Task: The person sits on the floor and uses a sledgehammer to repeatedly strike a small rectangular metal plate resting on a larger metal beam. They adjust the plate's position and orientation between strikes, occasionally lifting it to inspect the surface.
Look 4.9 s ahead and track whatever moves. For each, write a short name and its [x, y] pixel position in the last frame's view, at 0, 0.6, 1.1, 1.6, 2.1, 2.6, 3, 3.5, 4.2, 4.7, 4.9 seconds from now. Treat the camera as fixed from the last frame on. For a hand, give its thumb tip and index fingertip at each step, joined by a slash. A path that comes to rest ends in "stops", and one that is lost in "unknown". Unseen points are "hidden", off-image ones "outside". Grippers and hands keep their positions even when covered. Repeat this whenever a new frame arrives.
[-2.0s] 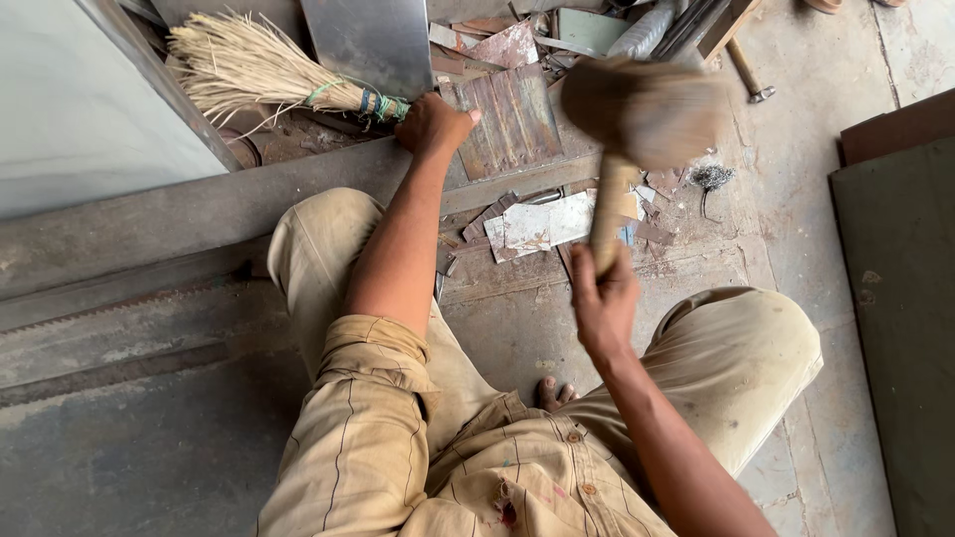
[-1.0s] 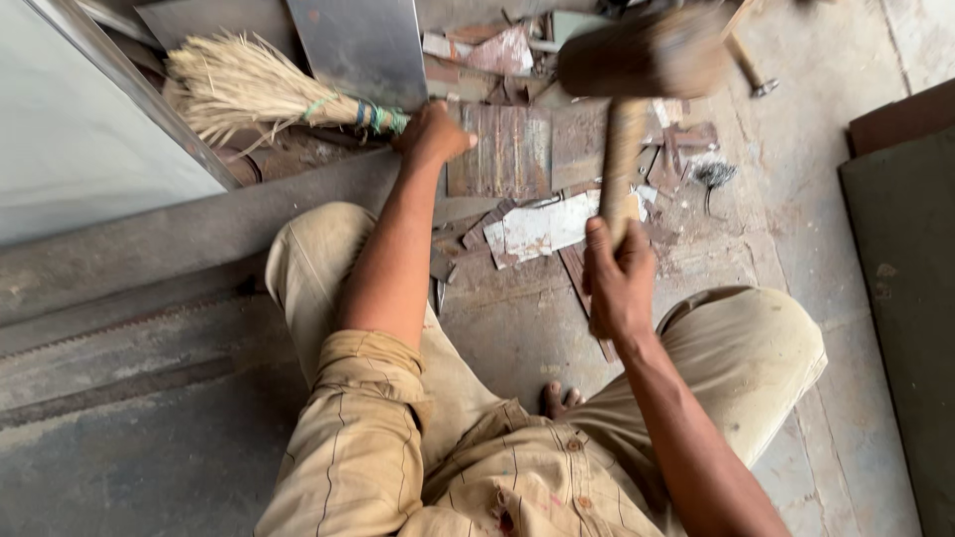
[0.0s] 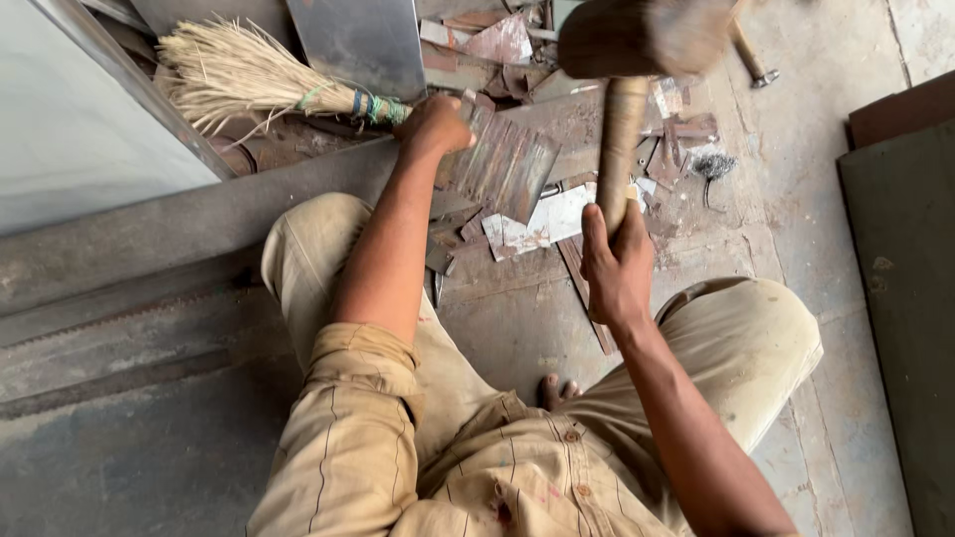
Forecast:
wooden mallet: [627, 90] [582, 144] [695, 186] [761, 189] [604, 182] [569, 192] [508, 201] [522, 172] [571, 120] [636, 173] [649, 191]
ribbed rusty metal plate: [500, 163] [495, 161] [484, 152] [487, 163] [473, 169] [479, 161] [479, 162] [473, 144] [460, 126] [436, 139] [442, 137]
left hand: [470, 138]/[455, 101] [461, 138]/[450, 97] [468, 199]/[475, 159] [474, 208]/[480, 174] [461, 211]/[471, 176] [479, 197]/[481, 220] [481, 192]/[474, 204] [478, 180]/[485, 196] [495, 173]/[498, 188] [483, 183]/[481, 178] [485, 173]/[483, 169]
right hand: [589, 209]/[594, 226] [560, 222]/[586, 231] [536, 224]/[552, 231] [551, 210]/[565, 211] [518, 216]/[540, 210] [522, 230]/[533, 232] [515, 221]/[542, 227] [529, 221]/[550, 219] [548, 225]/[568, 239] [510, 248]/[525, 245] [503, 252]/[514, 244]

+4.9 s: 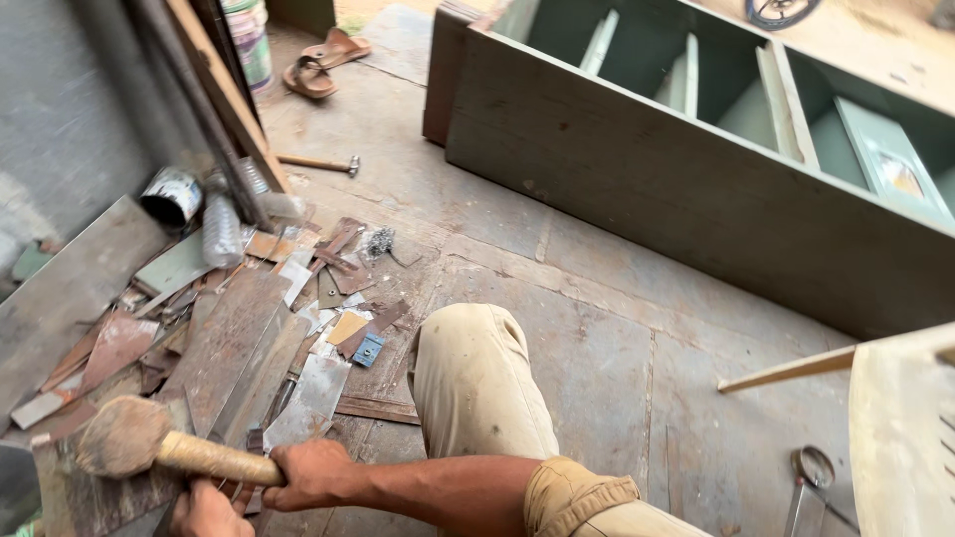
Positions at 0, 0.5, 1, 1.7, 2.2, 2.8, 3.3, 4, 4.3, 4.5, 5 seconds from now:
wooden mallet: [172, 449] [125, 415] [116, 444] [330, 411] [302, 506] stops
ribbed rusty metal plate: [112, 485] [136, 464] [137, 466] [193, 409] [247, 385] [293, 375] [297, 425] [286, 428] [284, 430] [285, 428] [281, 414]
left hand: [193, 457]/[195, 450] [184, 453]/[231, 460] [190, 454]/[237, 468] [234, 429]/[247, 437] [288, 416]/[297, 417] [185, 440]/[240, 422] [216, 437]/[238, 465] [180, 442]/[209, 440] [178, 441]/[216, 436] [188, 438]/[216, 441] [201, 432]/[217, 426]
right hand: [268, 499]/[279, 474] [262, 432]/[281, 430] [250, 446]/[285, 450] [325, 440]/[335, 452] [322, 367]/[314, 380] [341, 327]/[349, 355] [322, 366]/[348, 397] [312, 363]/[339, 396] [307, 368]/[309, 405] [306, 366]/[313, 400] [311, 365]/[304, 380]

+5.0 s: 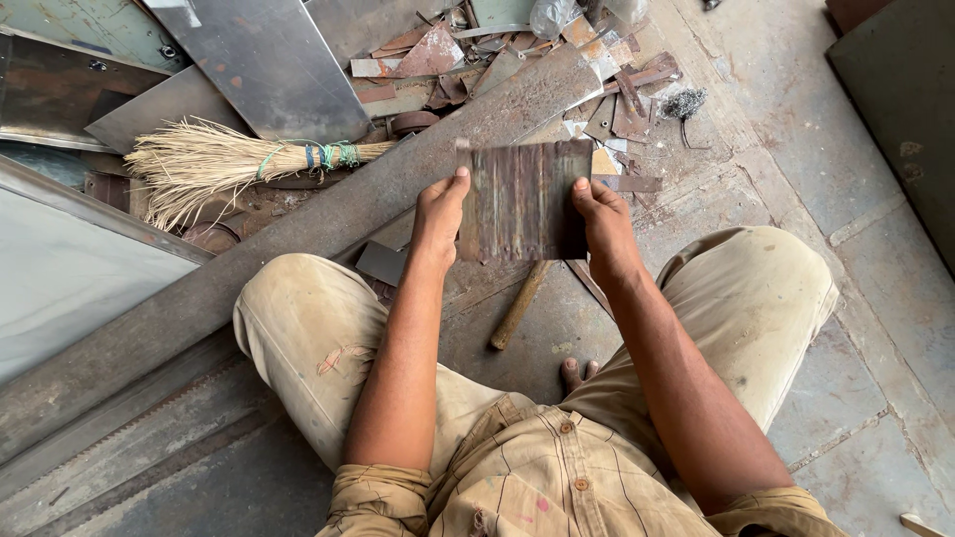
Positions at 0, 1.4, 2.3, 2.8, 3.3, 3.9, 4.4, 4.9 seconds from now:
ribbed rusty metal plate: [522, 201] [512, 160] [487, 171] [491, 156] [525, 171] [577, 236] [461, 326] [484, 296]
metal tin snips: hidden hidden hidden [439, 296] [439, 296] [439, 296] [465, 261] [492, 225]
left hand: [464, 169]/[469, 173] [430, 150]/[455, 144] [420, 147]/[463, 137] [425, 152]/[441, 143] [408, 147]/[422, 136] [468, 169]/[481, 171] [426, 266]/[418, 274] [437, 265]/[426, 271]
right hand: [579, 179]/[560, 188] [577, 186]/[543, 204] [578, 195]/[548, 204] [471, 285]/[462, 301] unknown

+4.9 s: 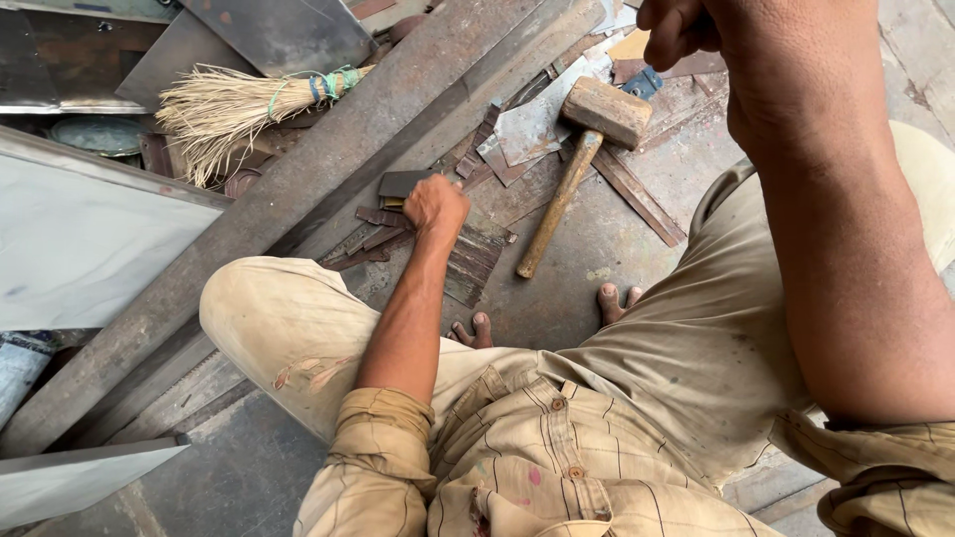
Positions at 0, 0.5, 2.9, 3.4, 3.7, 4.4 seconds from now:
ribbed rusty metal plate: [469, 265] [469, 265] [469, 265] [469, 265] [469, 265] [438, 235]
grey square plate with rust spots: hidden hidden hidden [386, 105] [366, 115] [357, 123]
metal tin snips: [505, 135] [530, 88] hidden [528, 88] stops
left hand: [462, 190]/[452, 198] [515, 154]/[516, 102] [423, 137]/[377, 60] [399, 153]/[354, 79] [385, 154]/[335, 83] [504, 240]/[508, 209]
right hand: outside/[664, 10] outside [626, 1]/outside outside outside outside

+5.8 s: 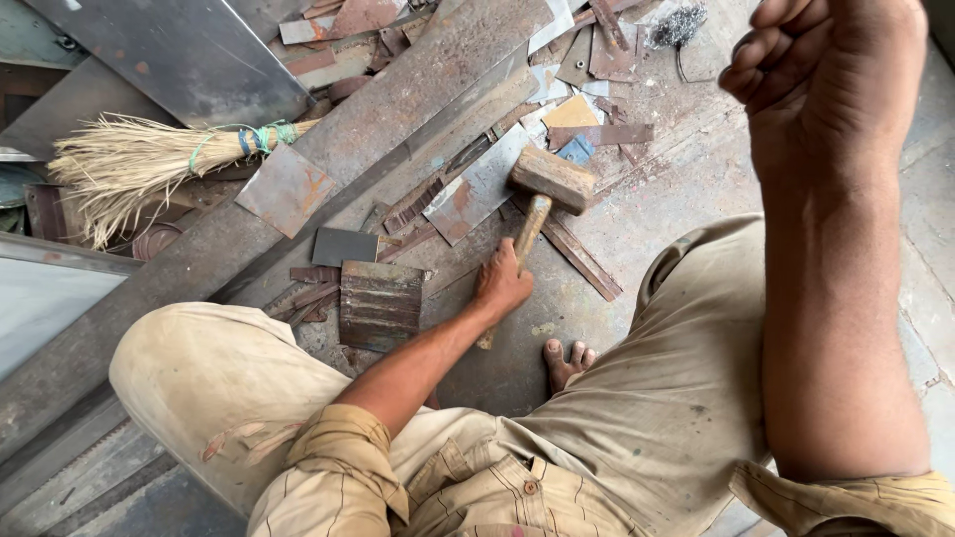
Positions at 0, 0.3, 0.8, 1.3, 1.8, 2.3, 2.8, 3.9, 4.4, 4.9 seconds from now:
wooden mallet: [539, 209] [587, 255] [562, 273] stops
small brown metal plate: [613, 52] [613, 52] [613, 52] [613, 52] [613, 52] [615, 53] [653, 86] [466, 119] [445, 117] [383, 125]
left hand: [520, 275]/[511, 252] [547, 310]/[543, 280] [482, 121]/[468, 103] [427, 66]/[395, 50] [429, 68]/[396, 56] [431, 69]/[397, 58] [431, 65]/[400, 66] [452, 119]/[442, 120] [465, 111]/[445, 87] [372, 97]/[364, 55]
right hand: outside/[790, 29] outside/[806, 22] outside [632, 39]/[652, 43] [624, 74]/[653, 62] [626, 100]/[630, 23] [688, 59]/[660, 97] [534, 86]/[540, 94] [500, 95]/[506, 101] [509, 198]/[541, 172]

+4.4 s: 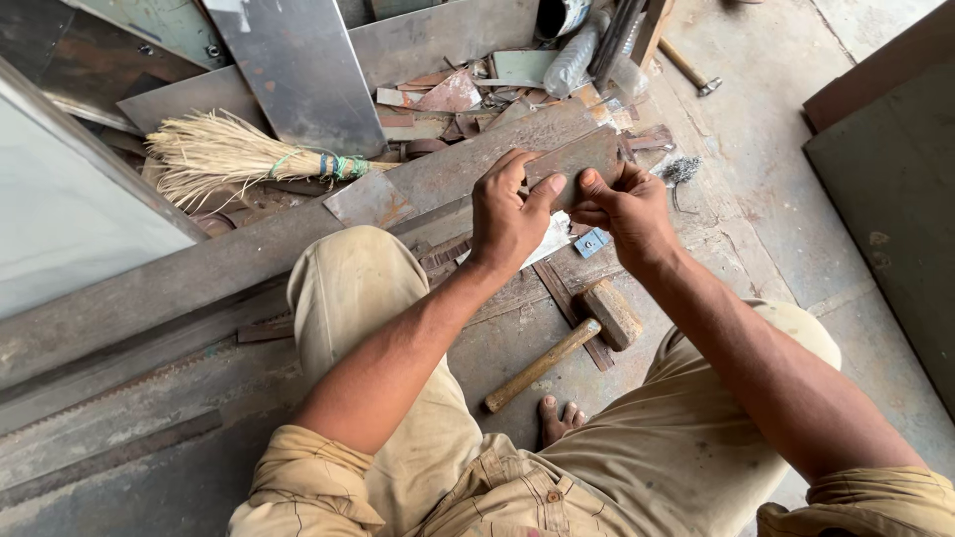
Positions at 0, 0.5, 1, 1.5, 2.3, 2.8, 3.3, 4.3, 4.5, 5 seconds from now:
wooden mallet: [588, 330] [588, 330] [590, 331] [589, 328] [604, 139] [513, 147] [527, 149] [557, 112] [511, 135] [559, 279]
small brown metal plate: [575, 167] [469, 177] [455, 173] [455, 169] [456, 161] [455, 168] [462, 170] [458, 178] [456, 174] [460, 184]
left hand: [561, 175]/[546, 158] [457, 157]/[459, 128] [451, 160]/[429, 125] [472, 202]/[466, 161] [458, 205]/[443, 142] [459, 205]/[445, 142] [463, 214]/[451, 146] [459, 204]/[455, 209] [452, 208]/[451, 205] [448, 229]/[437, 144]
right hand: [586, 171]/[582, 178] [548, 256]/[569, 246] [533, 325]/[547, 342] [533, 340]/[532, 347] [567, 238]/[571, 248] [532, 230]/[543, 239] [545, 243]/[553, 254] [543, 212]/[569, 210] [531, 230]/[554, 235] [560, 328]/[560, 335]

